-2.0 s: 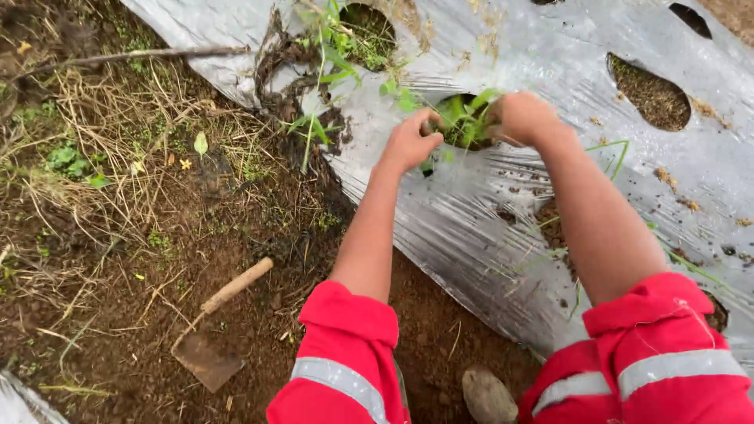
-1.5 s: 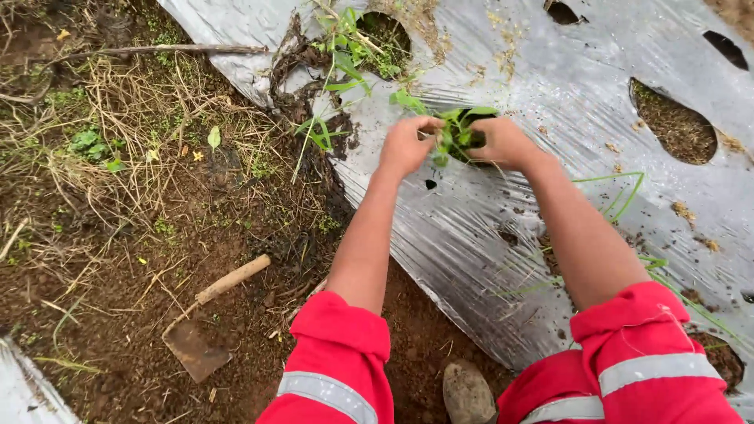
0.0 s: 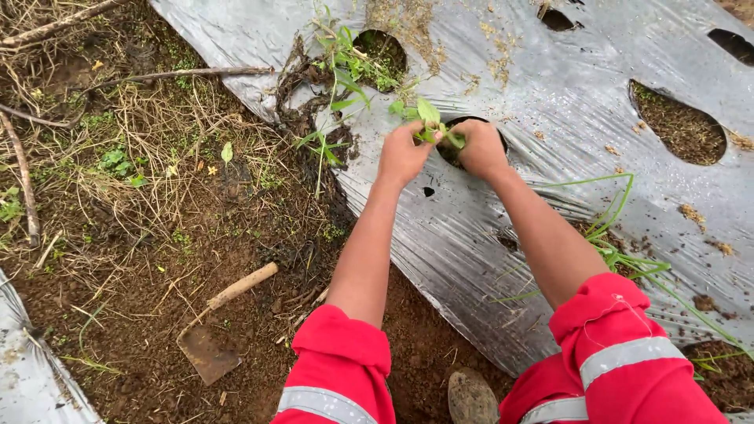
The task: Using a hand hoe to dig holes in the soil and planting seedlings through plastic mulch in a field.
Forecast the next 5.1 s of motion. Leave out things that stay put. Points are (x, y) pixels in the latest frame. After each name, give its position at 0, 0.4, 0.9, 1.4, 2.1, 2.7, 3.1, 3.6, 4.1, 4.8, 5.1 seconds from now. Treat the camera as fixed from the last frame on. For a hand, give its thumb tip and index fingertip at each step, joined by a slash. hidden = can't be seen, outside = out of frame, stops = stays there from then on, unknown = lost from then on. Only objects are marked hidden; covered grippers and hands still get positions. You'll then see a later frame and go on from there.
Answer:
bunch of leafy green weeds: (434, 125) (486, 102) (435, 136) (454, 142) (462, 131) (439, 150) (490, 105) (454, 155) (467, 135) (478, 137) (472, 140)
left hand: (441, 135)/(434, 127) (423, 133)/(425, 131) (418, 146)/(420, 146) (422, 146)/(421, 142) (417, 119)/(416, 118) (424, 135)/(424, 137) stops
right hand: (454, 142)/(448, 141) (481, 111)/(480, 116) (447, 146)/(437, 127) (463, 138)/(456, 140) (460, 134)/(454, 124) (446, 140)/(449, 133) (488, 117)/(478, 113) (489, 148)/(464, 140) (481, 152)/(459, 140) (492, 144)/(489, 140) (482, 149)/(475, 145)

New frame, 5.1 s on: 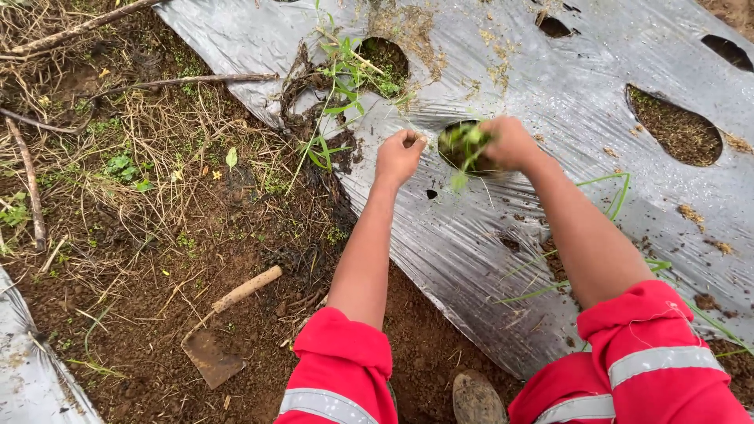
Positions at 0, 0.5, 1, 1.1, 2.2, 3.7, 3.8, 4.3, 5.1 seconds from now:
bunch of leafy green weeds: (470, 146) (434, 147) (464, 147) (460, 150) (471, 131) (444, 160) (432, 164) (381, 152) (162, 355)
left hand: (427, 142)/(424, 144) (426, 144)/(424, 146) (428, 141)/(425, 143) (428, 141)/(425, 143) (426, 141)/(424, 141) (463, 121)/(445, 111) (469, 129)/(457, 123) (412, 175)/(389, 138) (169, 366)/(163, 340)
right hand: (480, 155)/(473, 151) (448, 164)/(450, 158) (490, 151)/(478, 143) (488, 160)/(475, 151) (485, 142)/(485, 136) (454, 157)/(443, 154) (435, 149)/(433, 149) (382, 145)/(384, 144) (302, 279)/(295, 259)

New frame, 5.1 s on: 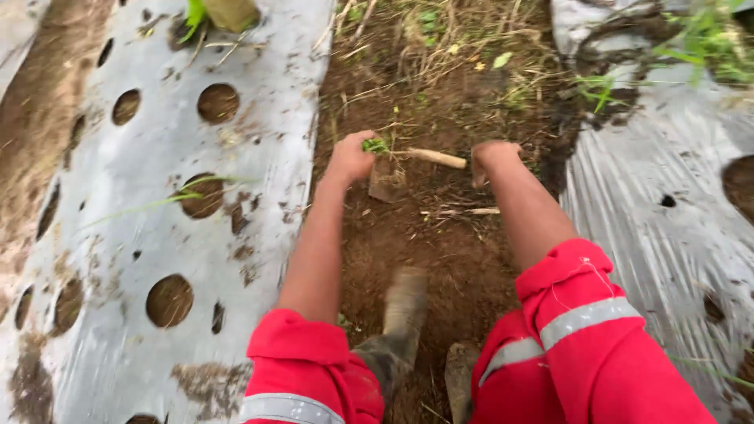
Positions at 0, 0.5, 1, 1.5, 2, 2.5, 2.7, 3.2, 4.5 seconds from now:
small hand hoe with wooden handle: (412, 159) (397, 158) (394, 168) (411, 171) (410, 179) (421, 181) (422, 184) (451, 149) (501, 117)
bunch of leafy green weeds: (375, 146) (328, 185) (322, 139) (318, 144) (278, 165) (297, 221) (319, 226) (414, 213) (432, 217)
left hand: (373, 155)/(381, 138) (333, 197)/(329, 188) (327, 146)/(315, 132) (318, 151)/(322, 152) (284, 176)/(280, 179) (311, 233)/(301, 232) (318, 239)/(314, 242) (406, 220)/(413, 209) (430, 228)/(439, 201)
right hand: (475, 188)/(483, 171) (434, 174)/(439, 149) (414, 194)/(426, 189) (429, 197)/(439, 198) (435, 196)/(446, 195) (449, 203)/(462, 197) (454, 203)/(466, 197) (471, 166)/(486, 175) (490, 148)/(493, 161)

